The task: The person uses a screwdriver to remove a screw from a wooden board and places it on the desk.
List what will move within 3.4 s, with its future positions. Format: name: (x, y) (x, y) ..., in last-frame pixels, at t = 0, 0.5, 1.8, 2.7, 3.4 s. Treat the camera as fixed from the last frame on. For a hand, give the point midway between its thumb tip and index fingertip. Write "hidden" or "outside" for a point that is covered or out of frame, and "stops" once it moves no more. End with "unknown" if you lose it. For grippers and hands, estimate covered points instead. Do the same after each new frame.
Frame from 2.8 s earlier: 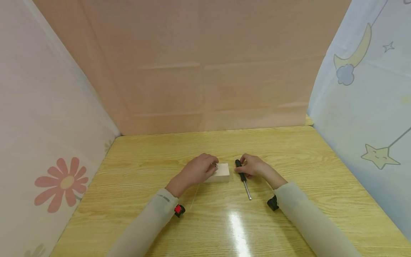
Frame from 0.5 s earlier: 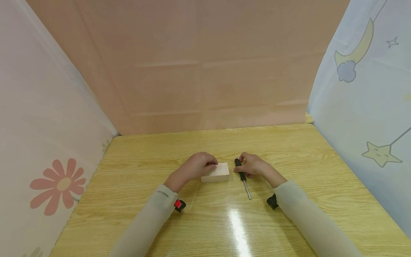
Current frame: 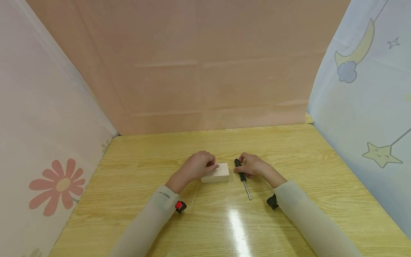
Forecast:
small dark metal screw: hidden hidden (196, 168) (190, 178) hidden
left hand: (218, 170) (218, 166) (199, 168) (192, 179) (193, 181)

